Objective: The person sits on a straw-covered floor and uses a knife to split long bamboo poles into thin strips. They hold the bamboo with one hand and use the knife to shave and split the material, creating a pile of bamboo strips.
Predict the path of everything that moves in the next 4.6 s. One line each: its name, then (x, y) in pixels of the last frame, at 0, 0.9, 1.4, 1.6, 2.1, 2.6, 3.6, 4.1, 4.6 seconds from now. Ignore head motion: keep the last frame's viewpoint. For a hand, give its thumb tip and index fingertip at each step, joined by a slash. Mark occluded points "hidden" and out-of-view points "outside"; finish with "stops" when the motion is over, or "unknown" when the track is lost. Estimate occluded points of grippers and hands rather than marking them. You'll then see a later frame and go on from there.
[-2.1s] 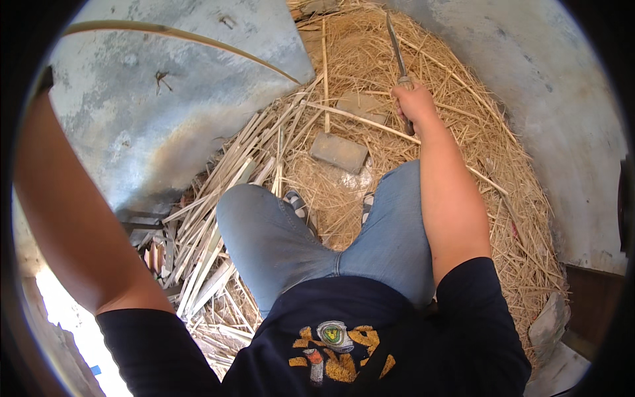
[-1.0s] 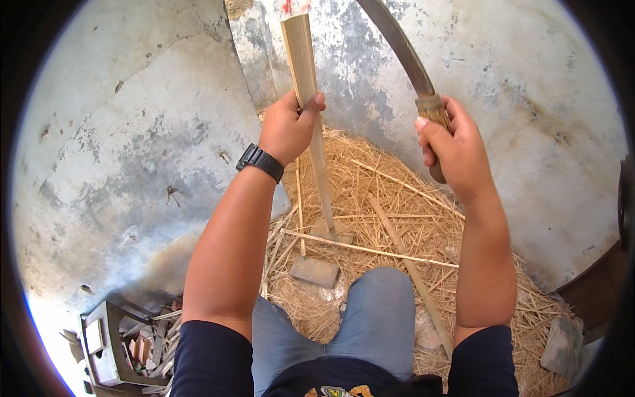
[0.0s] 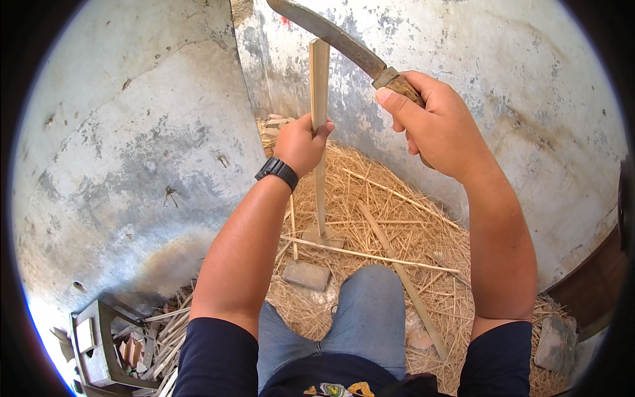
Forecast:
left hand: (331, 125)/(324, 127) (324, 134)/(320, 136) (323, 142)/(318, 142) stops

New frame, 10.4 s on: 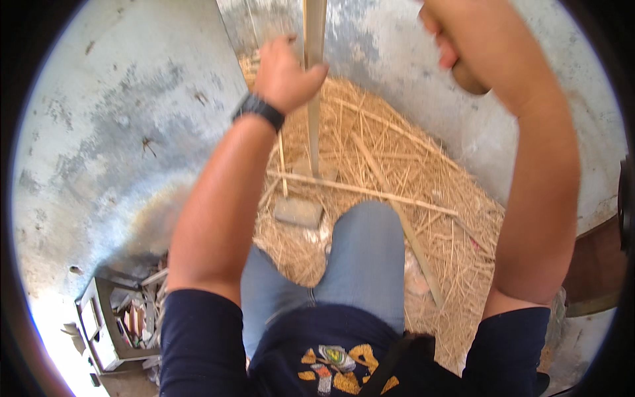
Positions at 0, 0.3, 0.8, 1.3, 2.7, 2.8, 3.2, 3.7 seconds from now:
curved knife with wooden handle: (458, 62) outside outside outside (127, 43) (117, 48) (94, 57) (96, 62)
long wide bamboo slat: (314, 84) (299, 40) (284, 100) (256, 77) (247, 65) (254, 80) (259, 81) (263, 84)
thick bamboo stick: (398, 208) (398, 208) (398, 208) (398, 208) (398, 208) (398, 208) (392, 196) (392, 192)
left hand: (318, 55)/(293, 39) (346, 34)/(360, 58) outside/(314, 20) outside/(235, 34) (108, 53)/(141, 65) (103, 55)/(135, 65) (80, 74)/(109, 71) (89, 49)/(114, 62)
right hand: outside/(431, 4) outside (277, 32)/outside (290, 47)/(339, 15) (392, 141)/(400, 136) (412, 187)/(421, 184) (414, 261)/(423, 252) (416, 258)/(422, 251)

